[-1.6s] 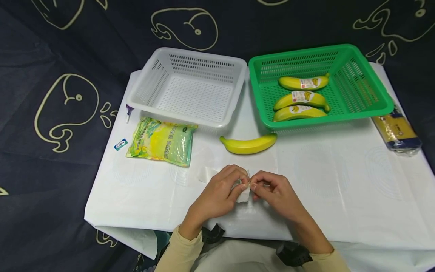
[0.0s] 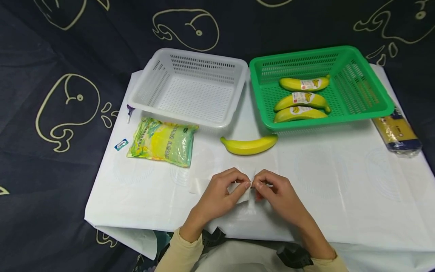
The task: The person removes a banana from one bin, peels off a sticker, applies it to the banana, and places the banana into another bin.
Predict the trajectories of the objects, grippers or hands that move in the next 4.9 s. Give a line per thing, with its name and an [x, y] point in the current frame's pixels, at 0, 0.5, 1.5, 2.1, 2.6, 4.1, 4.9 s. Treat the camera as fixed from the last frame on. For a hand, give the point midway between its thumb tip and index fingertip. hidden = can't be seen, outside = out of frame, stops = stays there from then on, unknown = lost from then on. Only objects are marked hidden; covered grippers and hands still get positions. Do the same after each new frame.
white sticker with banana picture: hidden [250, 177] [257, 175] [262, 175] [251, 176] [255, 177] [247, 178]
white backing paper strip: [238, 193] [237, 193] [239, 197] [239, 197] [237, 190] [245, 202] [245, 204]
left hand: [251, 186] [249, 188] [245, 187] [245, 185] [238, 180] [249, 192] [246, 194]
right hand: [255, 188] [251, 192] [256, 191] [259, 191] [259, 186] [257, 197] [250, 191]

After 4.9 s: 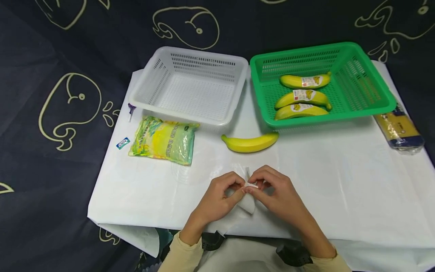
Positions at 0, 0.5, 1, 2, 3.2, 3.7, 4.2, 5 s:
white sticker with banana picture: [247, 175] [251, 174] [277, 169] [265, 172] [252, 175] [254, 182] [280, 174] [267, 175]
white backing paper strip: [245, 201] [244, 199] [228, 211] [233, 203] stops
left hand: [247, 191] [250, 187] [230, 179] [237, 167] [252, 178] unknown
right hand: [250, 189] [252, 186] [283, 172] [274, 174] [256, 181] [267, 181] [290, 175] [277, 176]

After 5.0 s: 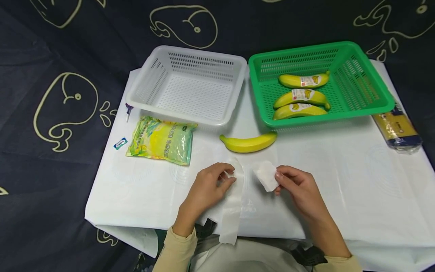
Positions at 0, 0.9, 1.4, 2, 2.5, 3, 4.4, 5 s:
white sticker with banana picture: [266, 175] [256, 178] [253, 187] [258, 182] [269, 173] [281, 166] [259, 174] [257, 171]
left hand: [235, 177] [245, 177] [248, 186] [252, 189] [250, 196] [237, 186] [251, 186] [248, 184]
right hand: [276, 177] [266, 181] [258, 182] [264, 172] [279, 163] [293, 159] [268, 167] [257, 180]

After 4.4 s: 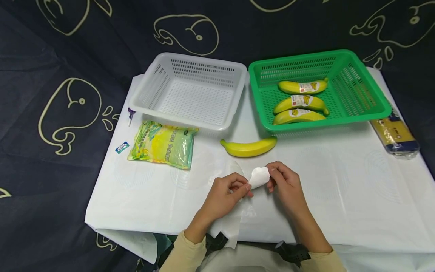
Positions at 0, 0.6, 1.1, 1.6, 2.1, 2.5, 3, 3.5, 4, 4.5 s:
white sticker with banana picture: [259, 177] [257, 175] [253, 173] [251, 176] [251, 166] [250, 152] [250, 150] [250, 152] [252, 151] [253, 151]
left hand: [252, 189] [248, 186] [245, 179] [244, 180] [241, 169] [242, 154] [242, 151] [247, 149] [248, 150] [251, 152]
right hand: [268, 170] [257, 183] [258, 179] [260, 175] [262, 163] [259, 152] stops

